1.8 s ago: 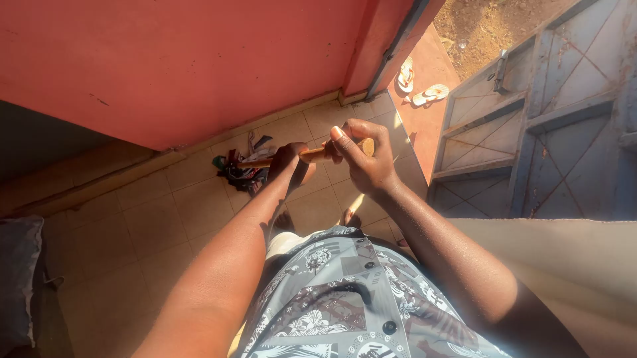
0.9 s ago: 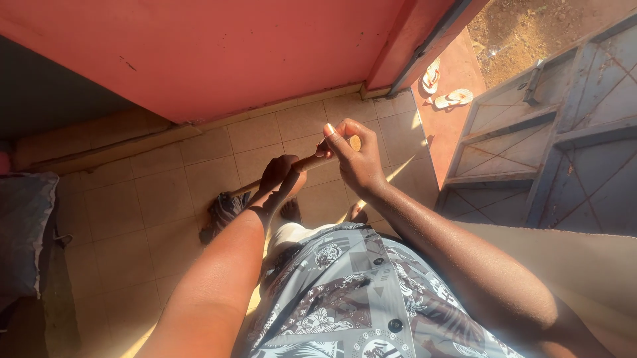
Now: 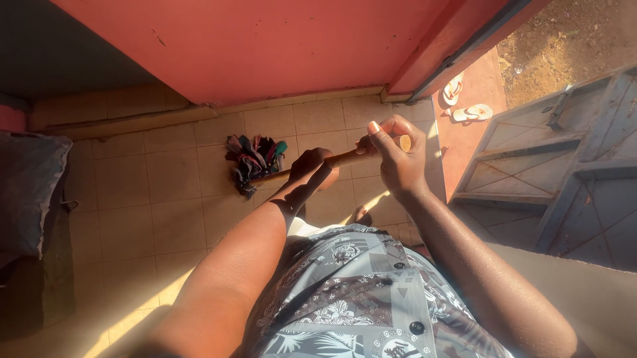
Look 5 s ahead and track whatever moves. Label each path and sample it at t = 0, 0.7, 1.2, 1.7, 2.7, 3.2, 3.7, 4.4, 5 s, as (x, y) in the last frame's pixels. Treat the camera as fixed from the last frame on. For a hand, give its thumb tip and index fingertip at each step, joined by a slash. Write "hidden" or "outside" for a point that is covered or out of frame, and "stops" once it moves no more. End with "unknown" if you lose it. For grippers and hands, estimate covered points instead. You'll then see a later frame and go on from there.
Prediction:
rag mop with wooden handle: (277, 176) (174, 197) (173, 152) (256, 116) (197, 169) (125, 165) (197, 103) (410, 90) (350, 74)
left hand: (333, 165)/(328, 172) (227, 178)/(222, 181) (235, 153)/(225, 158) (319, 126)/(309, 130) (268, 152)/(261, 162) (193, 155)/(191, 155) (266, 109)/(254, 117) (383, 102)/(381, 108) (333, 98)/(346, 107)
right hand: (373, 127)/(373, 139) (223, 158)/(232, 162) (223, 142)/(230, 144) (304, 118)/(311, 114) (252, 96)/(262, 117) (201, 112)/(207, 124) (247, 96)/(253, 102) (328, 87)/(346, 93) (293, 107)/(307, 106)

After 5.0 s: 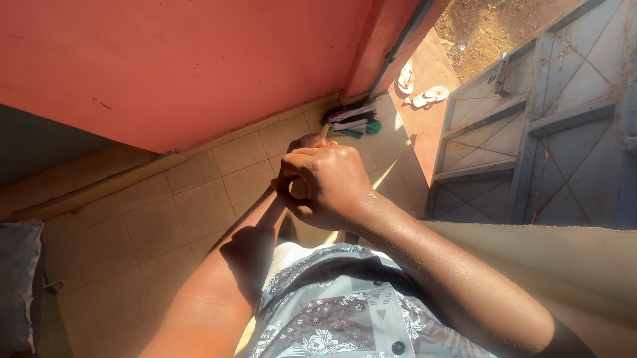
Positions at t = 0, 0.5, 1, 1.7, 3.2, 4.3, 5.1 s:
rag mop with wooden handle: (326, 129) (281, 148) (305, 147) (284, 200) (324, 166) (344, 163) (298, 206)
left hand: (313, 147)/(328, 152) (306, 167)/(300, 170) (338, 145)/(319, 129) (319, 194)/(314, 197) (356, 167)/(350, 167) (371, 173)/(370, 169) (335, 197)/(335, 194)
right hand: (281, 190)/(295, 185) (297, 185)/(312, 191) (315, 168)/(325, 179) (358, 181)/(362, 196) (424, 151)/(422, 172) (431, 166)/(430, 189) (392, 161)/(391, 180)

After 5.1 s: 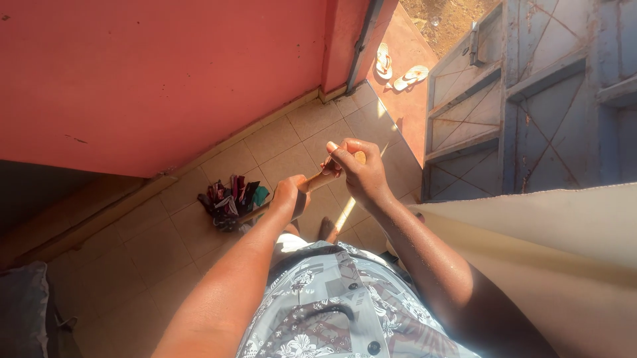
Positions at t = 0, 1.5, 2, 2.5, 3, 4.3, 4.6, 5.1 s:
rag mop with wooden handle: (260, 210) (272, 154) (271, 195) (288, 153) (312, 154) (269, 154) (254, 164) (266, 190)
left hand: (305, 194)/(306, 191) (312, 161)/(313, 156) (316, 189)/(317, 185) (313, 169)/(318, 169) (283, 168)/(296, 156) (197, 171)/(205, 172) (153, 195)/(172, 200) (161, 222)/(173, 222)
right hand: (332, 147)/(337, 166) (327, 152)/(337, 174) (343, 155)/(347, 180) (303, 193)/(326, 204) (244, 186)/(274, 183) (232, 182)/(236, 180) (230, 197)/(232, 192) (239, 221)/(241, 211)

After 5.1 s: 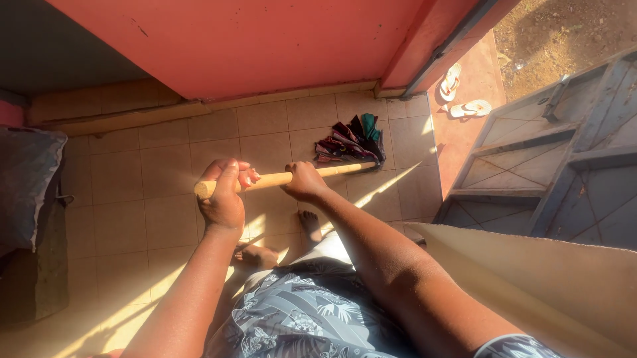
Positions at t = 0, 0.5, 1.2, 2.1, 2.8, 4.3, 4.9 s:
rag mop with wooden handle: (329, 171) (328, 157) (331, 191) (339, 187) (276, 171) (316, 162) (342, 157)
left hand: (230, 162)/(240, 167) (205, 157)/(225, 175) (198, 151)/(214, 169) (207, 126)/(224, 146) (100, 126)/(129, 149) (163, 137)/(190, 149) (202, 112)/(224, 130)
right hand: (284, 185)/(288, 176) (296, 168)/(295, 167) (292, 194)/(295, 191) (289, 183)/(298, 183) (227, 176)/(238, 175) (273, 172)/(278, 168) (303, 161)/(306, 159)

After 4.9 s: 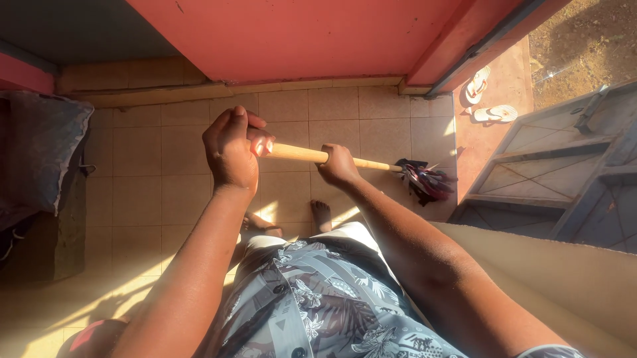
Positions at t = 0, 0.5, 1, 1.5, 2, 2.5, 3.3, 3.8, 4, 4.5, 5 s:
rag mop with wooden handle: (364, 163) (333, 153) (342, 184) (326, 139) (338, 187) (332, 159) (326, 192) (317, 145) (318, 182) (333, 157) (340, 146)
left hand: (235, 109)/(254, 128) (197, 117)/(218, 135) (220, 108)/(233, 127) (197, 105)/(217, 123) (197, 125)/(215, 144) (210, 131)/(230, 148) (188, 114)/(210, 136) (217, 113)/(236, 138) (186, 109)/(208, 130) (200, 101)/(221, 120) (215, 120)/(236, 140)
right hand: (322, 161)/(324, 159) (289, 157)/(294, 157) (293, 174)/(299, 172) (285, 147)/(287, 142) (285, 185)/(296, 181) (302, 167)/(305, 160) (281, 183)/(289, 182) (284, 152)/(289, 146) (276, 179)/(284, 178) (302, 157)/(303, 151) (308, 155)/(309, 148)

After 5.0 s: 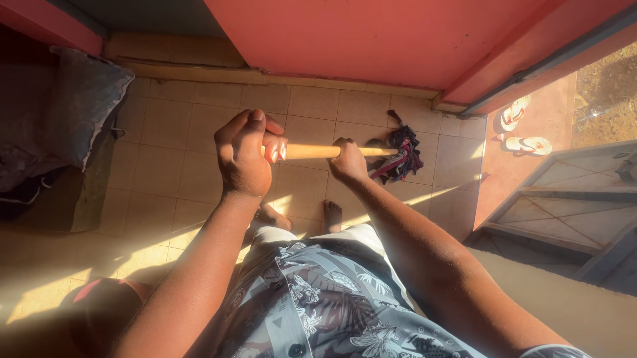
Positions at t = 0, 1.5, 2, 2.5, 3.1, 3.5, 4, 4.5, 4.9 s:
rag mop with wooden handle: (371, 151) (397, 176) (362, 166) (326, 167) (355, 200) (314, 158) (349, 192) (358, 170) (340, 159)
left hand: (257, 110)/(273, 134) (301, 134)/(316, 155) (252, 131)/(267, 146) (210, 149)/(238, 169) (229, 140)/(252, 160) (195, 134)/(220, 150) (218, 145)/(238, 164) (236, 119)/(255, 139) (227, 129)/(250, 153)
right hand: (333, 155)/(334, 147) (353, 175)/(357, 168) (329, 169)/(329, 161) (294, 169)/(297, 161) (314, 188)/(322, 183) (284, 156)/(292, 153) (308, 185)/(316, 180) (316, 161)/(327, 157) (304, 160)/(311, 153)

